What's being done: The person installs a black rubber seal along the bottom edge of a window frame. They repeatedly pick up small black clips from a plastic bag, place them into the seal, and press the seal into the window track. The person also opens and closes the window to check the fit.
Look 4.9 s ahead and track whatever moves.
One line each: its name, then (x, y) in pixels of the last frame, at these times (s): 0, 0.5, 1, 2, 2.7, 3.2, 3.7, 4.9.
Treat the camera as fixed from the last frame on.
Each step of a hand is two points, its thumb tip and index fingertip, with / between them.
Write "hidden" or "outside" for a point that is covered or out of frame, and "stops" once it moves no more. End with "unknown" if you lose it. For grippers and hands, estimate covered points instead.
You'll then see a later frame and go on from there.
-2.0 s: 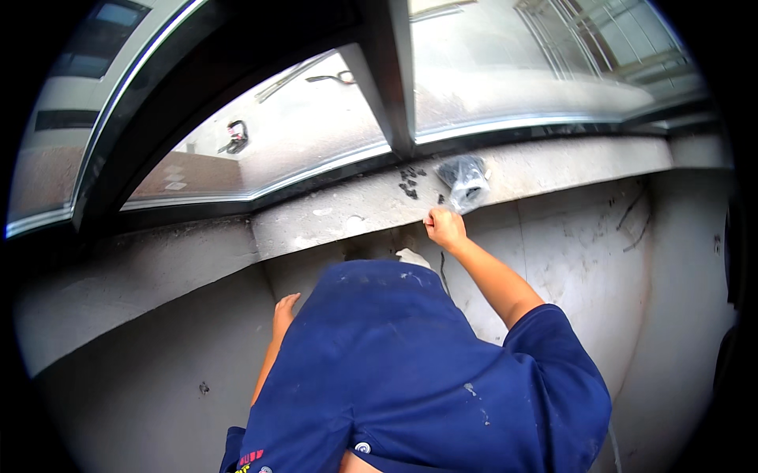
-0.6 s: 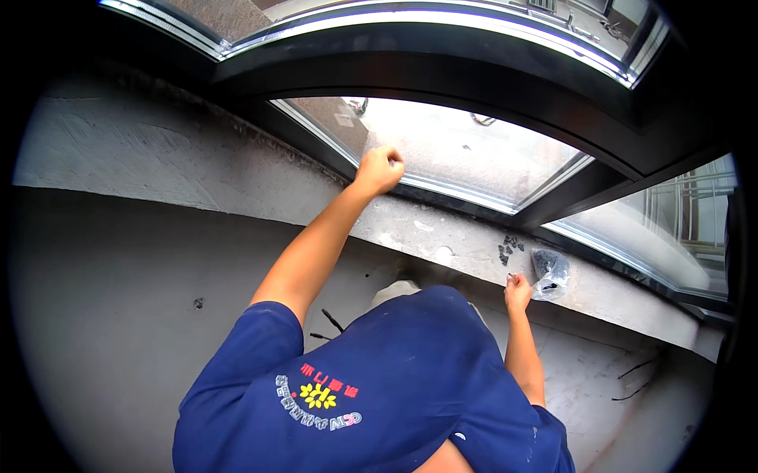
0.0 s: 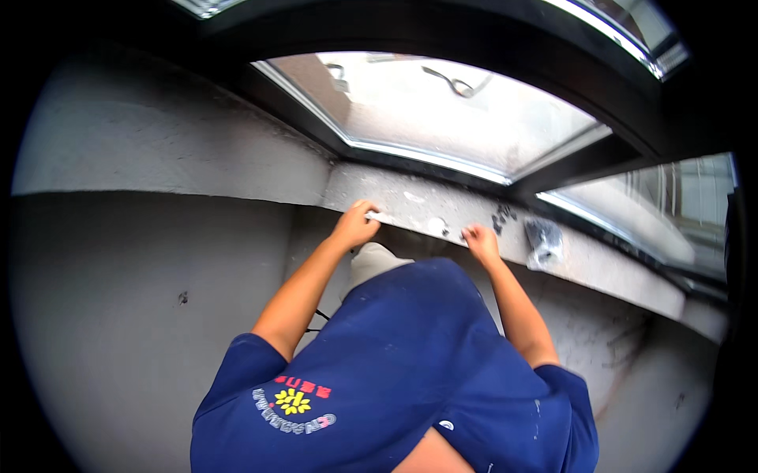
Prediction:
small flat wooden stick: (464, 234) (454, 250) (435, 292) (427, 373) (414, 350) (423, 369) (428, 350) (449, 353)
left hand: (373, 219)/(375, 210) (328, 250)/(330, 244) (340, 225)/(341, 220) (433, 254)/(433, 248) (420, 259)/(420, 255) (450, 149)/(446, 145) (455, 145)/(454, 145) (448, 130)/(452, 129)
right hand: (465, 232)/(468, 236) (450, 255)/(455, 253) (431, 293)/(433, 297) (425, 368)/(425, 368) (416, 349)/(416, 352) (423, 365)/(422, 368) (427, 345)/(426, 348) (452, 345)/(451, 351)

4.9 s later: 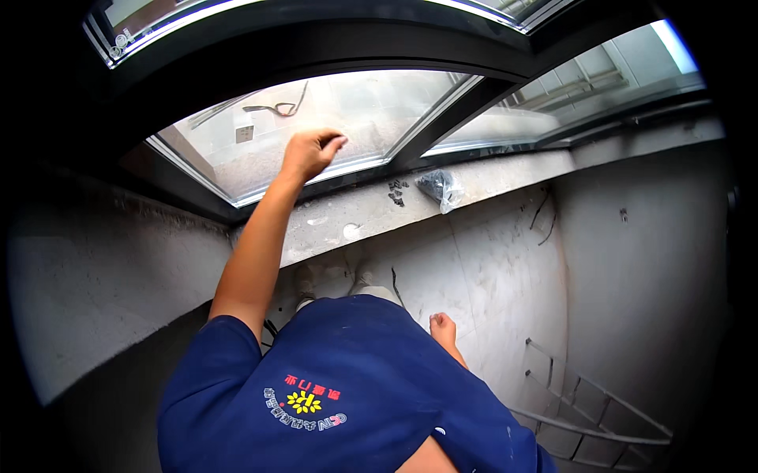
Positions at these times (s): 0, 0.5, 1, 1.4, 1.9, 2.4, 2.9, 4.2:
small flat wooden stick: (436, 319) (385, 223) (292, 229) (252, 196) (220, 189) (223, 197) (227, 205) (212, 202)
small black clip: hidden (339, 212) (265, 233) (240, 197) (212, 184) (207, 191) (208, 184) hidden
left hand: (340, 139)/(341, 137) (342, 217)/(336, 209) (270, 250)/(258, 230) (200, 343)/(193, 332) (104, 392)/(71, 419) (99, 390)/(68, 417) (96, 382)/(63, 413) (99, 398)/(68, 414)
right hand: (433, 312)/(436, 317) (370, 226)/(366, 224) (269, 240)/(267, 234) (242, 200)/(242, 200) (217, 190)/(224, 188) (207, 201)/(219, 193) (223, 193)/(221, 202) (219, 188)/(210, 208)

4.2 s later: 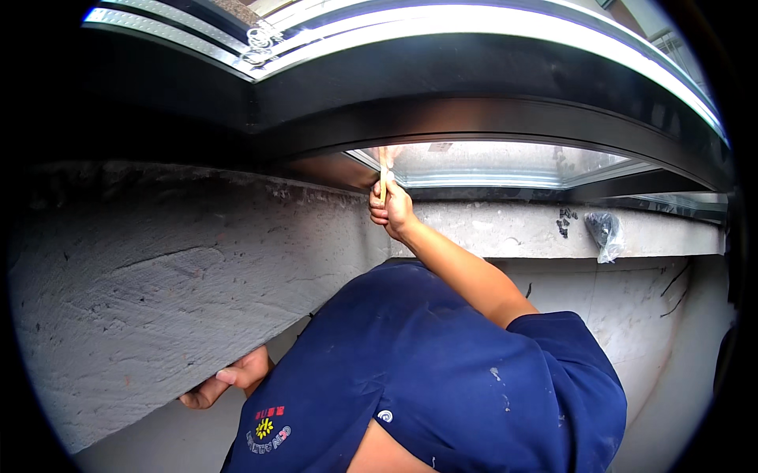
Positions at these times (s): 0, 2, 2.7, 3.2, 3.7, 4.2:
small flat wooden stick: (383, 184) (494, 258) (592, 280) (603, 310) (593, 385) (616, 349)
left hand: (217, 371)/(174, 376) (329, 386)/(325, 374) (474, 193)/(462, 182) (576, 254)/(573, 251) (558, 238)/(554, 228) (552, 234)/(551, 223)
right hand: (393, 172)/(380, 190) (500, 244)/(490, 253) (592, 276)/(587, 281) (598, 312)/(600, 312) (589, 381)/(587, 386) (612, 349)/(613, 354)

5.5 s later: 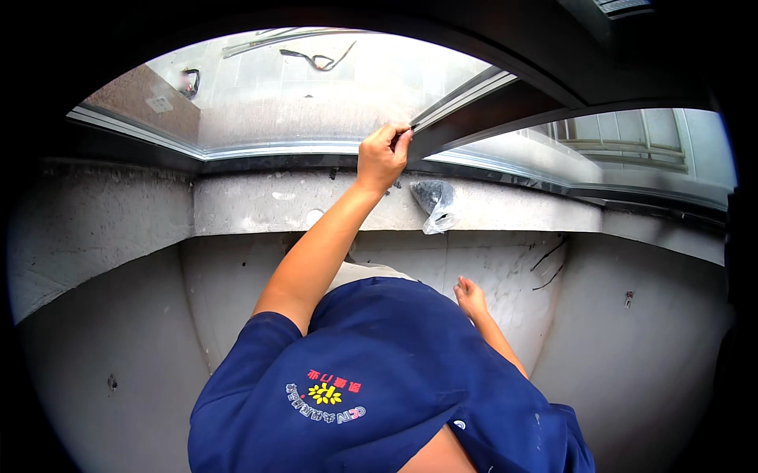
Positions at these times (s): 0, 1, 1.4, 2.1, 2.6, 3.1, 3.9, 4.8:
small flat wooden stick: (462, 284) (452, 233) (440, 182) (422, 155) (422, 135) (421, 136) (422, 132) (387, 331)
small black clip: (410, 128) (424, 125) (425, 125) (425, 125) hidden hidden hidden hidden
left hand: (409, 134)/(406, 132) (433, 157)/(412, 136) (408, 186)/(392, 180) (417, 157)/(408, 169) (427, 137)/(421, 138) (430, 138)/(415, 140) (429, 133)/(423, 143) (350, 189)/(343, 184)
right hand: (456, 287)/(462, 291) (446, 234)/(451, 238) (436, 186)/(437, 184) (420, 159)/(424, 163) (418, 151)/(429, 149) (415, 155)/(428, 151) (416, 155)/(427, 154) (381, 329)/(384, 333)

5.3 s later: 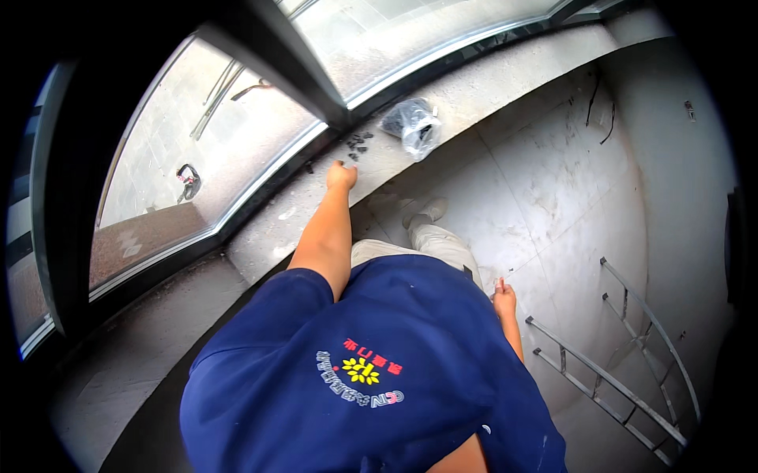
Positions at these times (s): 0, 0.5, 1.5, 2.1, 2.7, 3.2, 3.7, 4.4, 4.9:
small flat wooden stick: (501, 285) (569, 305) (583, 209) (605, 174) (604, 123) (495, 92) (402, 91) stops
small black clip: hidden (353, 153) (392, 95) hidden hidden (398, 84) (398, 84) hidden hidden
left hand: (354, 167)/(341, 165) (344, 157)/(338, 162) (389, 92)/(383, 92) (386, 90)/(386, 92) (390, 93)/(391, 98) (410, 86)/(411, 94) (406, 89)/(402, 96) (404, 87)/(397, 96) (398, 89)/(397, 90)
right hand: (498, 284)/(497, 291) (566, 300)/(562, 306) (579, 205)/(576, 213) (601, 171)/(601, 177) (602, 123)/(601, 126) (496, 94)/(490, 91) (403, 92)/(406, 102) (394, 99)/(399, 100) (403, 90)/(410, 92)

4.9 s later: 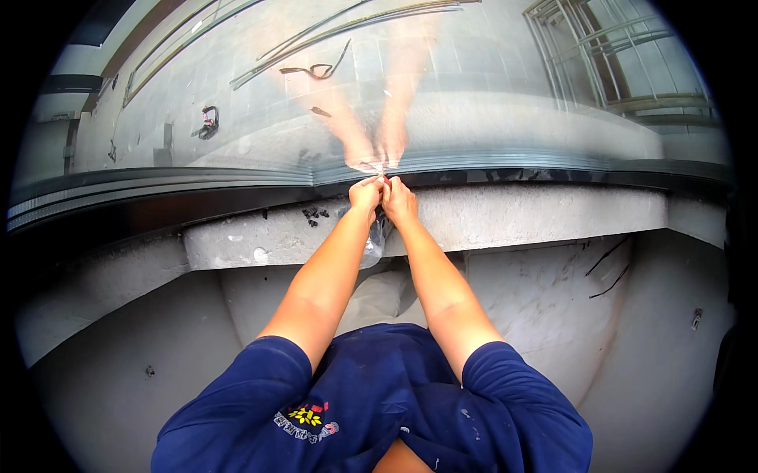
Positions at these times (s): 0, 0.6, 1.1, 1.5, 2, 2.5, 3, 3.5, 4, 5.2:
small flat wooden stick: (386, 181) (410, 199) (394, 187) (386, 179) (385, 177) (386, 176) (390, 177) stops
left hand: (382, 177)/(384, 176) (382, 176)/(368, 186) (384, 176)/(373, 186) (378, 176)/(376, 183) (378, 175)/(376, 183) (379, 175)/(376, 183) (382, 176)/(381, 181) (391, 181)/(383, 185) (392, 180)/(382, 185) (379, 175)/(374, 182)
right hand: (383, 183)/(392, 186) (409, 199)/(413, 205) (395, 186)/(395, 196) (386, 179)/(388, 187) (385, 177)/(384, 182) (387, 176)/(383, 182) (390, 179)/(387, 187) (386, 180)/(385, 185) (387, 177)/(386, 184) (394, 178)/(391, 189)

